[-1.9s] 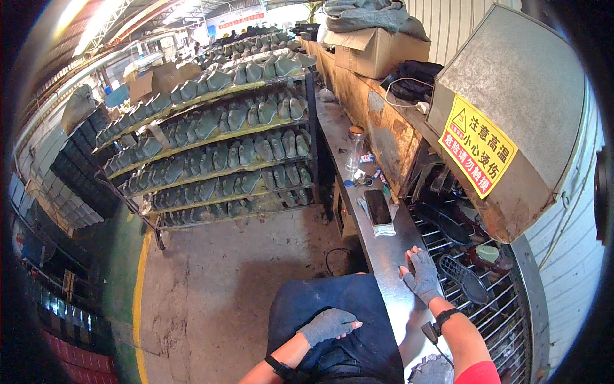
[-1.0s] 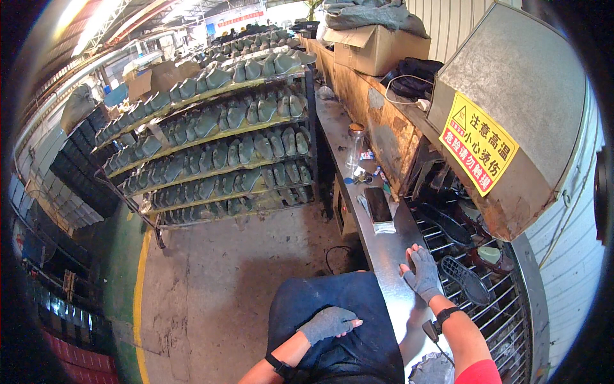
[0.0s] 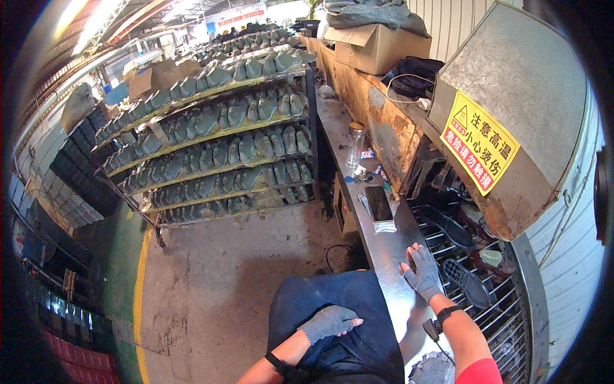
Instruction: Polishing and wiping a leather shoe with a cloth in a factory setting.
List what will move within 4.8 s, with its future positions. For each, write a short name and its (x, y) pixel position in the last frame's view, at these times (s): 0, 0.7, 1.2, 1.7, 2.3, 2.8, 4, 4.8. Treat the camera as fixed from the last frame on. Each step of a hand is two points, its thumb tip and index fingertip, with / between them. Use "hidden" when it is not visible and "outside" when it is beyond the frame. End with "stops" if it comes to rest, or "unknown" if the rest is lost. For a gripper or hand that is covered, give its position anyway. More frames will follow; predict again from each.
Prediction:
black rubber shoe sole: (467, 283) (467, 283) (467, 283) (470, 275) (381, 304) (377, 307) (341, 339) (343, 304)
glossy burgundy loafer on a last: (490, 261) (490, 261) (490, 261) (490, 261) (485, 264) (486, 289) (357, 335) (385, 316)
left hand: (362, 320)/(347, 330) (362, 322)/(349, 331) (358, 321)/(347, 329) (357, 300)/(363, 310) (352, 319)/(355, 318) (349, 317)/(350, 317) (335, 294)/(368, 292) (338, 267)/(350, 268)
right hand: (404, 267)/(412, 249) (404, 268)/(412, 251) (408, 262)/(421, 245) (437, 306)/(448, 279) (482, 283)/(485, 261) (493, 299)/(502, 292) (404, 320)/(358, 330) (425, 306)/(383, 313)

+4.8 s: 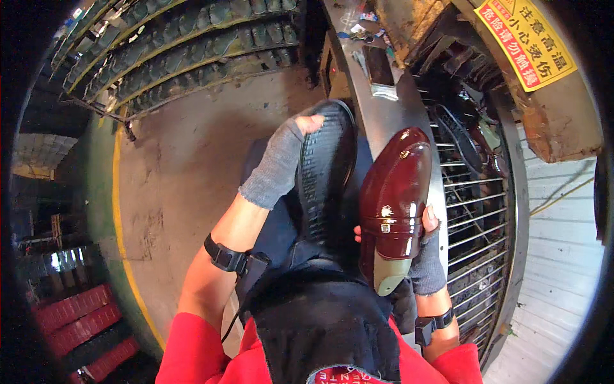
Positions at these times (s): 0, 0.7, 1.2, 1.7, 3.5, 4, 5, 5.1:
black rubber shoe sole: (325, 173) (281, 200) (281, 182) (294, 183) (326, 284) (313, 251) (337, 220) (340, 223)
glossy burgundy loafer on a last: (394, 206) (311, 206) (304, 216) (295, 236) (357, 287) (331, 262) (298, 231) (299, 235)
left hand: (320, 125)/(336, 130) (284, 131)/(327, 115) (308, 215)/(322, 138) (288, 253)/(271, 153) (336, 236)/(341, 250) (316, 189)/(331, 215) (250, 174)/(307, 178) (247, 180)/(311, 181)
right hand: (432, 203)/(373, 200) (358, 199)/(325, 200) (355, 212)/(315, 212) (340, 241)/(308, 230) (339, 324)/(358, 252) (352, 265)/(346, 219) (336, 251)/(336, 249) (337, 254)/(339, 234)

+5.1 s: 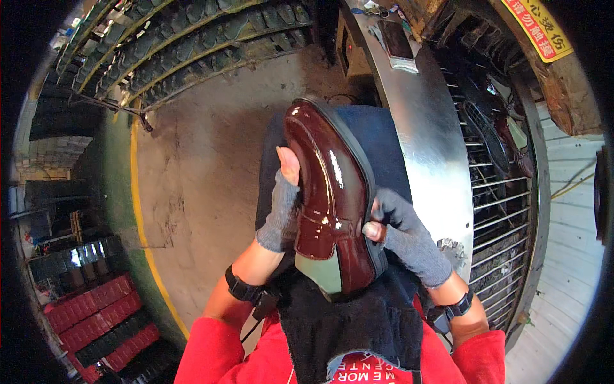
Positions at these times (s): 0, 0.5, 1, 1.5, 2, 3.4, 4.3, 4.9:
black rubber shoe sole: (369, 192) (368, 149) (319, 187) (343, 205) (332, 155) hidden hidden hidden
glossy burgundy loafer on a last: (328, 200) (349, 215) (365, 191) (371, 197) (355, 150) hidden (498, 281) (498, 281)
black rubber shoe sole: (487, 137) (487, 137) (487, 137) (487, 137) (487, 137) (479, 140) (383, 167) (384, 165)
glossy burgundy loafer on a last: (517, 143) (517, 143) (517, 143) (517, 143) (517, 143) (517, 143) (503, 133) (497, 208)
left hand: (271, 150)/(337, 151) (294, 202)/(321, 154) (317, 133)/(350, 87) (359, 140)/(351, 104) (332, 161)/(334, 147) (348, 176)/(357, 176) (356, 185)/(363, 198) (349, 177)/(359, 189)
right hand: (365, 227)/(367, 207) (344, 225)/(367, 124) (400, 178)/(353, 166) (393, 236)/(373, 205) (372, 159)/(354, 152) (478, 167)/(478, 176) (509, 167)/(514, 148) (504, 216)/(512, 206)

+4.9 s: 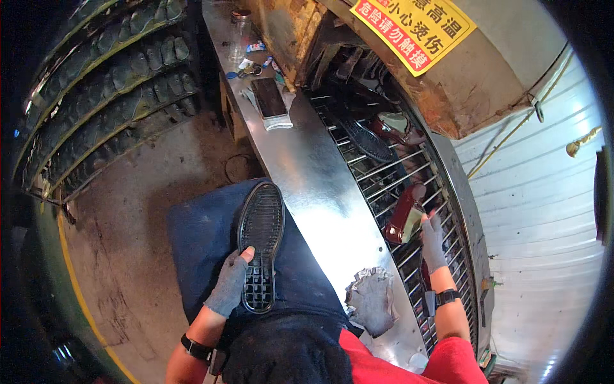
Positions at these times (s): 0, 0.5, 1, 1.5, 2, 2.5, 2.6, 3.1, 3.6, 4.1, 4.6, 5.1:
black rubber shoe sole: (260, 246) (257, 251) (232, 262) (240, 229) (219, 248) (218, 243) (217, 249) (196, 269) (271, 246) (257, 252) (253, 304) (262, 339)
glossy burgundy loafer on a last: (406, 214) (361, 221) (265, 270) (297, 242) (251, 265) (257, 272) (256, 277) (213, 315) (296, 267) (283, 255) (282, 304) (296, 333)
left hand: (247, 251)/(260, 257) (244, 233)/(237, 206) (191, 214)/(240, 185) (216, 191)/(233, 177) (184, 199)/(229, 175) (245, 281)/(235, 198) (253, 288)/(232, 206) (199, 349)/(149, 245) (241, 295)/(240, 220) (248, 253)/(252, 230) (261, 330)/(253, 267) (245, 293)/(265, 306)
right hand: (415, 219)/(420, 207) (375, 247)/(374, 216) (299, 256)/(266, 259) (329, 228)/(285, 241) (284, 245)/(257, 249) (289, 258)/(259, 259) (287, 265)/(256, 262) (280, 299)/(269, 289) (320, 256)/(307, 211) (278, 288)/(270, 233) (278, 337)/(268, 270) (300, 363)/(284, 303)

